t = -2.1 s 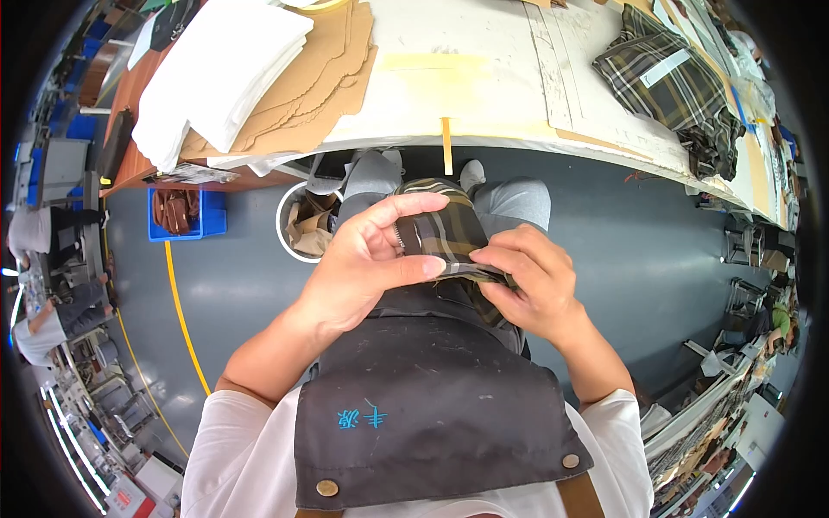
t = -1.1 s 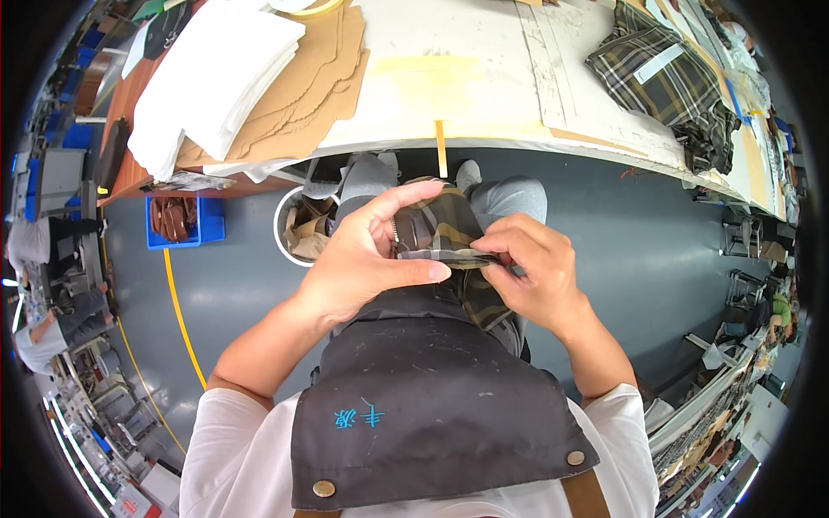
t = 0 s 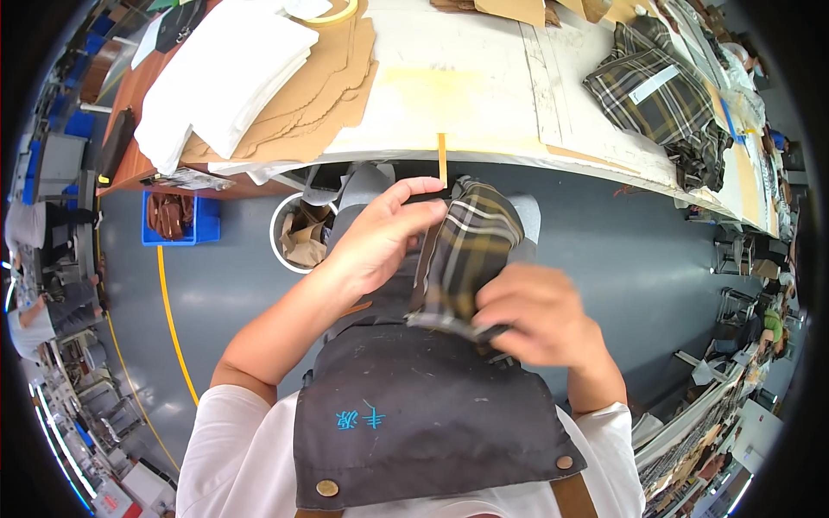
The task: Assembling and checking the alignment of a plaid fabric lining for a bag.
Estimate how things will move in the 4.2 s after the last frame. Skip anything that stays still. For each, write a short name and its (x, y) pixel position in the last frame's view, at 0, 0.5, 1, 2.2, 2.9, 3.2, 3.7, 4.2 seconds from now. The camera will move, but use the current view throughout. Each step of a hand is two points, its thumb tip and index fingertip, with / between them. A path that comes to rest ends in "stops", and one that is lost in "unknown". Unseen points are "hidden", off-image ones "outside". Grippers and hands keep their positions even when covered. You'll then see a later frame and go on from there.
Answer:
olive plaid fabric bag piece with zipper: (464, 256) (510, 329) (514, 234) (466, 307) (440, 259) (440, 246) (436, 248) (442, 251)
left hand: (436, 201)/(446, 186) (406, 395)/(443, 404) (468, 267)/(489, 238) (442, 364)/(488, 348) (426, 238)/(457, 239) (433, 249)/(470, 234) (426, 277)/(479, 242) (441, 262)/(466, 253)
right hand: (490, 332)/(490, 318) (578, 228)/(571, 193) (511, 244)/(535, 235) (491, 334)/(488, 324) (461, 252)/(470, 236) (468, 262)/(479, 234) (463, 259)/(477, 237) (480, 254)/(488, 251)

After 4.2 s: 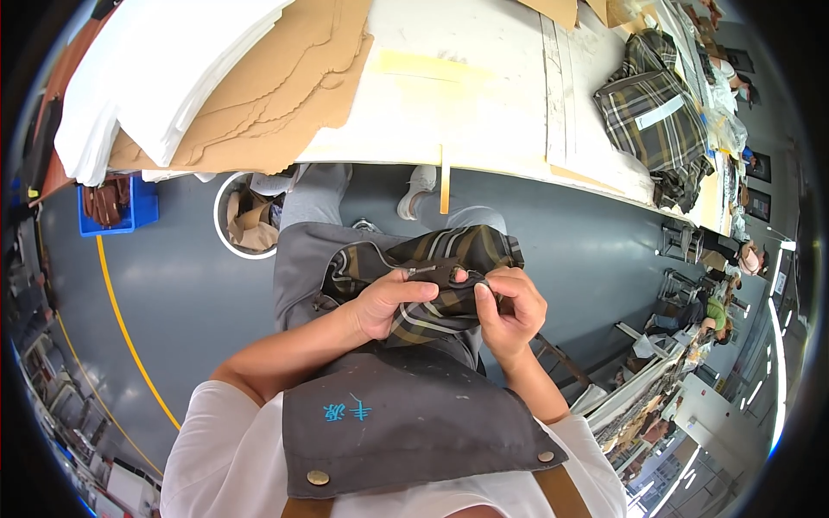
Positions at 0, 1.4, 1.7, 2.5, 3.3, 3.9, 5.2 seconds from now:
olive plaid fabric bag piece with zipper: (434, 276) (423, 272) (423, 270) (420, 265) (417, 249) (421, 229) (422, 241)
left hand: (433, 290)/(456, 274) (418, 245)/(441, 252) (412, 240)/(434, 243) (427, 237)/(450, 241) (431, 208)/(444, 218) (442, 196)/(438, 172) (428, 182)/(441, 187)
right hand: (476, 282)/(487, 283) (451, 255)/(462, 251) (450, 248)/(457, 249) (472, 227)/(471, 232) (470, 206)/(473, 208) (448, 241)/(458, 242) (441, 239)/(455, 232)

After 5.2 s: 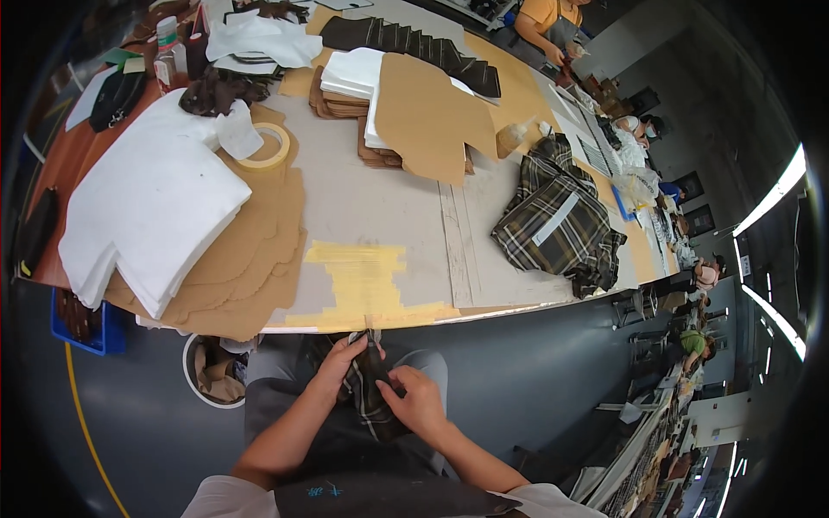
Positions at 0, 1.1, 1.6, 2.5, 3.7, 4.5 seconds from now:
olive plaid fabric bag piece with zipper: (367, 386) (372, 385) (368, 362) (369, 371) (373, 378) (374, 379)
left hand: (364, 338)/(376, 340) (365, 337)/(375, 339) (356, 354)/(355, 347) (365, 367)/(362, 363) (367, 364)/(365, 361) (368, 359)/(361, 355)
right hand: (381, 382)/(392, 375) (380, 353)/(382, 347) (373, 357)/(379, 347) (375, 371)/(376, 357) (378, 362)/(377, 358) (378, 359)/(379, 358)

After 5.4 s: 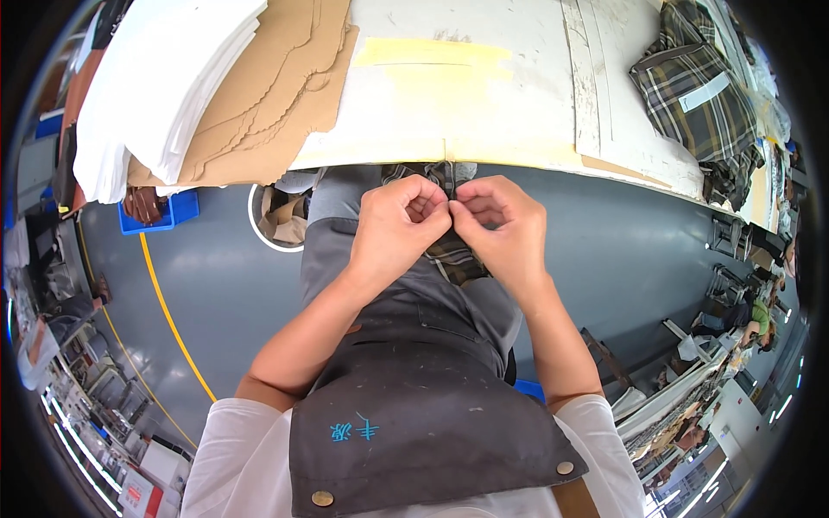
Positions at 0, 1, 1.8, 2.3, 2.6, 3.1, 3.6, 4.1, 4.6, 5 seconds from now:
left hand: (440, 208)/(440, 205) (445, 200)/(444, 198) (445, 184)/(441, 180) (443, 183)/(442, 182) (444, 181)/(444, 182) (447, 178)/(449, 180) (450, 180)/(450, 181) (448, 182)/(450, 162) (455, 178)/(470, 175) (454, 179)/(468, 180)
right hand: (462, 201)/(467, 194) (460, 195)/(465, 187) (463, 185)/(466, 178) (462, 179)/(470, 174) (457, 200)/(471, 190) (459, 225)/(470, 226) (460, 189)/(470, 192) (472, 182)/(473, 192) (471, 191)/(478, 201) (469, 197)/(479, 207)

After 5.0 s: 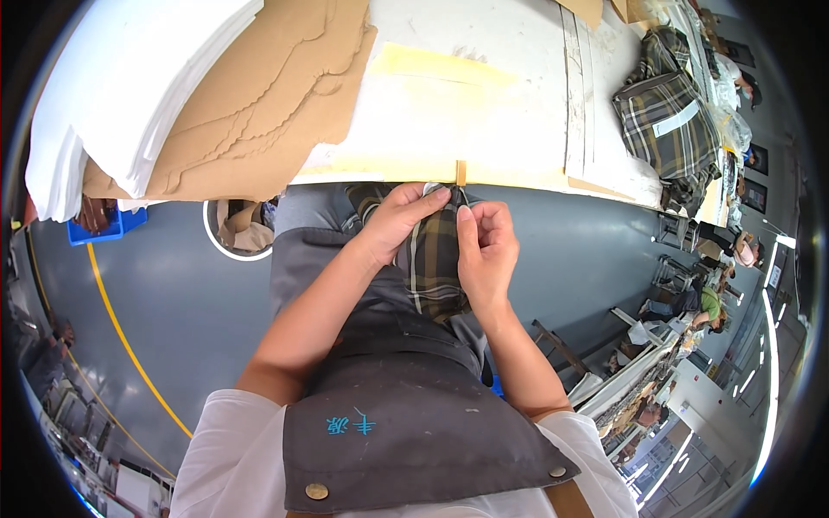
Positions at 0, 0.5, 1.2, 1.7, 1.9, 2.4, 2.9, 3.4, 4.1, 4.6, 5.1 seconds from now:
olive plaid fabric bag piece with zipper: (433, 254) (428, 256) (432, 260) (443, 266) (443, 266) (441, 263) (444, 262) (449, 260) (448, 270) (446, 263) (446, 263)
right hand: (460, 210)/(468, 220) (446, 236)/(464, 253) (436, 245)/(457, 257) (459, 204)/(466, 204) (457, 204)/(465, 203) (459, 193)/(465, 195) (465, 188)/(467, 192) (478, 180)/(482, 185) (442, 195)/(449, 192) (464, 197)/(464, 210) (467, 183)/(465, 199)

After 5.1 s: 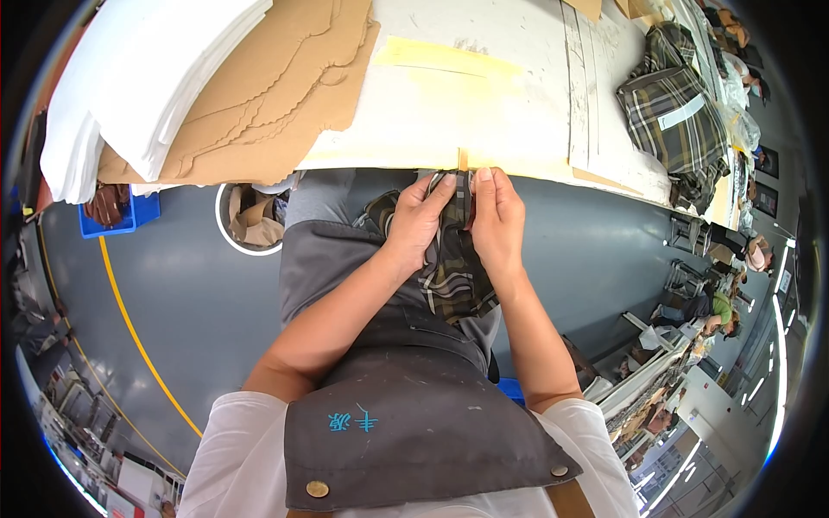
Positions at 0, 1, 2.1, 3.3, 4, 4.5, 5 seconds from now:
olive plaid fabric bag piece with zipper: (452, 254) (446, 256) (443, 255) (438, 255) (442, 274) (493, 307) (501, 322)
left hand: (451, 178)/(465, 185) (447, 175)/(462, 178) (444, 173)/(457, 180) (434, 170)/(444, 170) (433, 228)/(442, 230) (422, 315)/(432, 294) (433, 352)/(451, 360)
right hand: (472, 174)/(470, 190) (461, 172)/(461, 186) (464, 185)/(458, 179) (444, 166)/(451, 173) (444, 268)/(452, 252) (471, 329)/(483, 319) (466, 350)/(483, 347)

